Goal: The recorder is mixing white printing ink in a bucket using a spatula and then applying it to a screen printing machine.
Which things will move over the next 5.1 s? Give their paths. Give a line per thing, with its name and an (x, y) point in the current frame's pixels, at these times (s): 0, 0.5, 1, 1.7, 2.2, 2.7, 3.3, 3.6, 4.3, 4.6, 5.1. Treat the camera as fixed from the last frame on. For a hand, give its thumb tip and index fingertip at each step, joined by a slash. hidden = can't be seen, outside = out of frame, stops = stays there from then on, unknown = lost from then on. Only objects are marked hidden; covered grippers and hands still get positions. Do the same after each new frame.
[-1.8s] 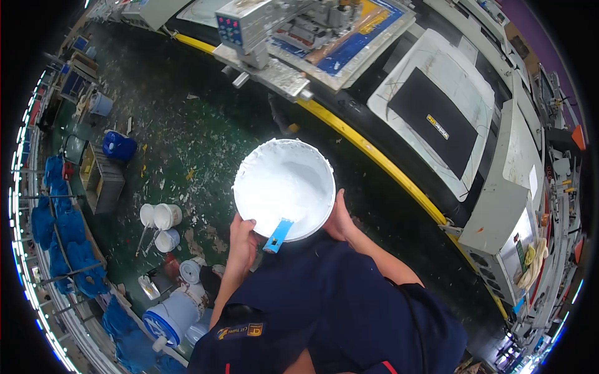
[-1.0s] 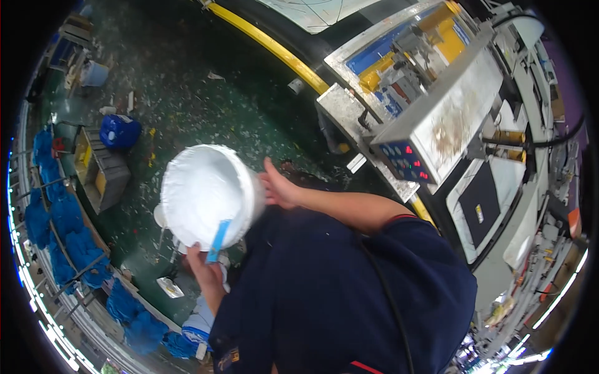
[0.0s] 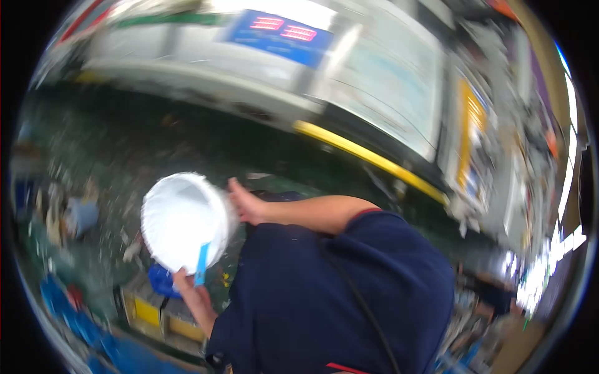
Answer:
white ink bucket: (188, 223) (95, 201) (60, 125) (47, 94) hidden hidden hidden hidden hidden hidden hidden
blue-handled spatula: (203, 254) (106, 217) (63, 137) (47, 99) hidden hidden hidden hidden hidden hidden hidden
left hand: (180, 269)/(181, 258) (89, 230)/(93, 225) (49, 145)/(53, 143) (38, 105)/(40, 106) unknown
right hand: (233, 177)/(224, 199) (113, 156)/(120, 179) (77, 99)/(75, 115) (60, 74)/(59, 87) (54, 61)/(52, 72) unknown

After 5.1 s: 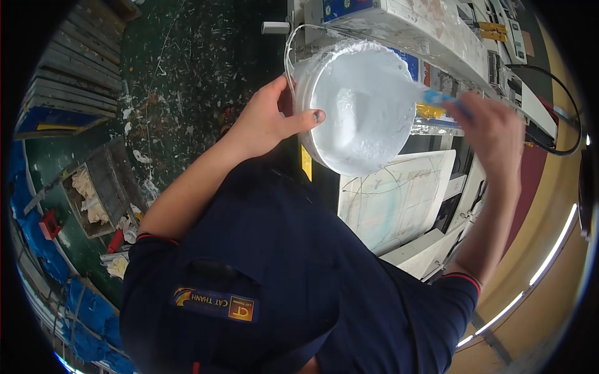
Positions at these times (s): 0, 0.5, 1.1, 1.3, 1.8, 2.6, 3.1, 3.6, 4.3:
blue-handled spatula: (426, 96) (375, 125) (421, 124) (370, 132) (378, 141) (373, 138) (411, 134) (426, 133) (381, 143)
right hand: (433, 114)/(454, 123) (399, 130)/(424, 137) (435, 127)/(455, 134) (396, 140)/(419, 144) (408, 146)/(428, 152) (399, 143)/(424, 148) (432, 140)/(456, 152) (438, 144)/(458, 156) (402, 154)/(423, 160)

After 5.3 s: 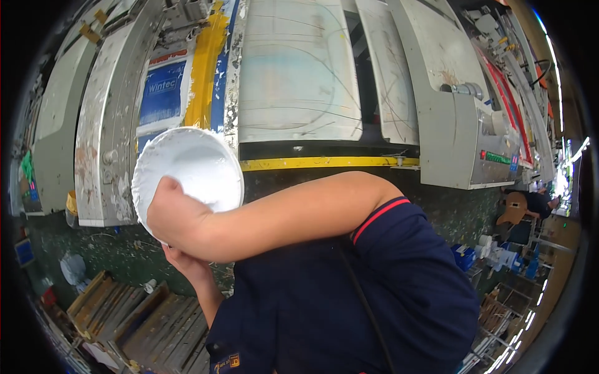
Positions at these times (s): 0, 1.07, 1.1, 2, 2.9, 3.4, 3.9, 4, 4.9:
white ink bucket: (188, 182) (188, 176) (188, 175) (185, 172) (185, 170) (184, 170) (184, 171) (186, 170) (189, 184)
left hand: (173, 237)/(170, 218) (162, 232)/(165, 214) (163, 230)/(166, 213) (163, 215)/(171, 211) (166, 215)/(170, 211) (165, 214)/(169, 205) (162, 214)/(168, 204) (164, 212)/(170, 203) (189, 218)/(186, 215)
right hand: (187, 215)/(185, 214) (172, 196)/(172, 191) (170, 195)/(170, 189) (168, 187)/(169, 180) (159, 192)/(161, 186) (158, 186)/(159, 180) (159, 182)/(160, 176) (162, 182)/(163, 175) (180, 189)/(186, 188)

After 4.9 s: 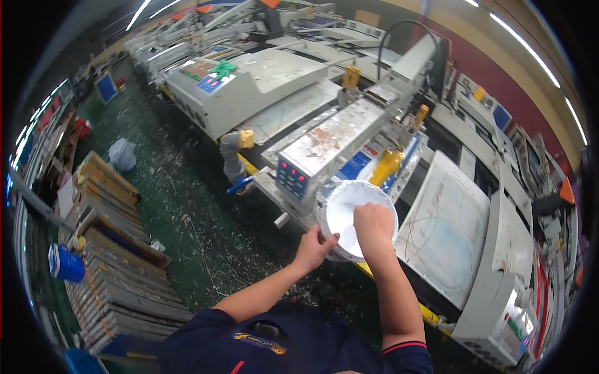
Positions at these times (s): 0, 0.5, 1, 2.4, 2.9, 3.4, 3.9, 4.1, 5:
left hand: (340, 236)/(328, 236) (343, 238)/(331, 236) (337, 235)/(330, 234) (324, 225)/(321, 227) (322, 223)/(319, 224) (323, 223)/(321, 223) (323, 224)/(321, 224) (321, 224)/(320, 223) (329, 231)/(327, 229)
right hand: (365, 216)/(364, 220) (369, 221)/(368, 225) (368, 227)/(367, 229) (337, 204)/(338, 200) (339, 206)/(339, 203) (343, 206)/(343, 202) (342, 205)/(344, 203) (342, 206)/(342, 204) (356, 217)/(353, 216)

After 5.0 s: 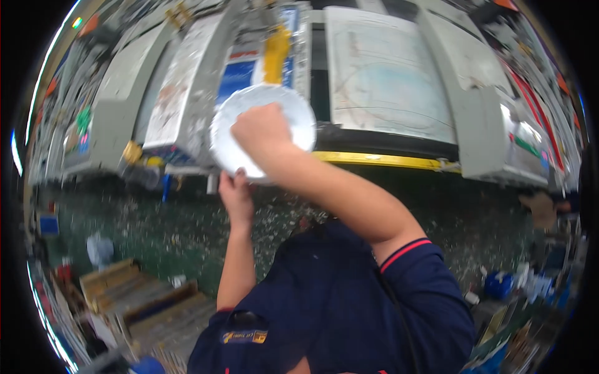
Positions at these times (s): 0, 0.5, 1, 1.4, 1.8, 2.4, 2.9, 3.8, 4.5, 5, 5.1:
white ink bucket: (263, 133) (268, 132) (262, 132) (266, 131) (263, 139) (248, 160) (260, 149) (259, 147) stops
left hand: (243, 166)/(243, 164) (244, 165)/(244, 162) (239, 166)/(241, 164) (243, 167)/(242, 163) (239, 172)/(237, 167) (224, 183)/(226, 175) (231, 178)/(234, 172) stops
right hand: (252, 134)/(251, 134) (254, 130)/(253, 132) (249, 135)/(249, 136) (245, 144)/(244, 142) (253, 136)/(254, 137) (256, 146)/(258, 144) (261, 125)/(266, 127) (262, 128)/(266, 130) (260, 138)/(266, 122) (258, 129)/(265, 126) (261, 127)/(267, 127)

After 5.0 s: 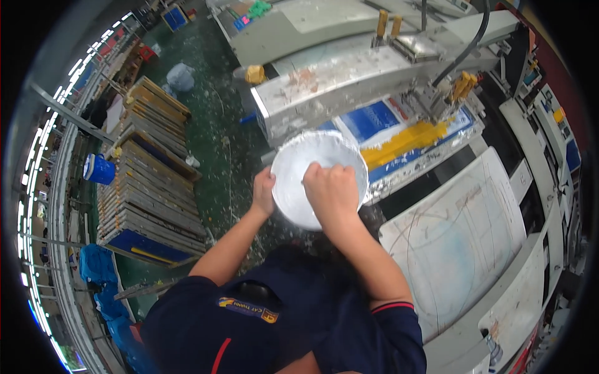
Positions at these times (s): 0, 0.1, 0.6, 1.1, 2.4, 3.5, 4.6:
left hand: (273, 175)/(283, 171) (275, 174)/(283, 173) (257, 158)/(268, 178) (247, 156)/(257, 156) (124, 195)/(119, 192) (146, 255)/(156, 269) (182, 246)/(190, 255)
right hand: (317, 177)/(322, 181) (320, 178)/(323, 183) (323, 185)/(324, 188) (319, 185)/(326, 187) (313, 189)/(315, 193) (308, 185)/(313, 186) (313, 180)/(315, 185)

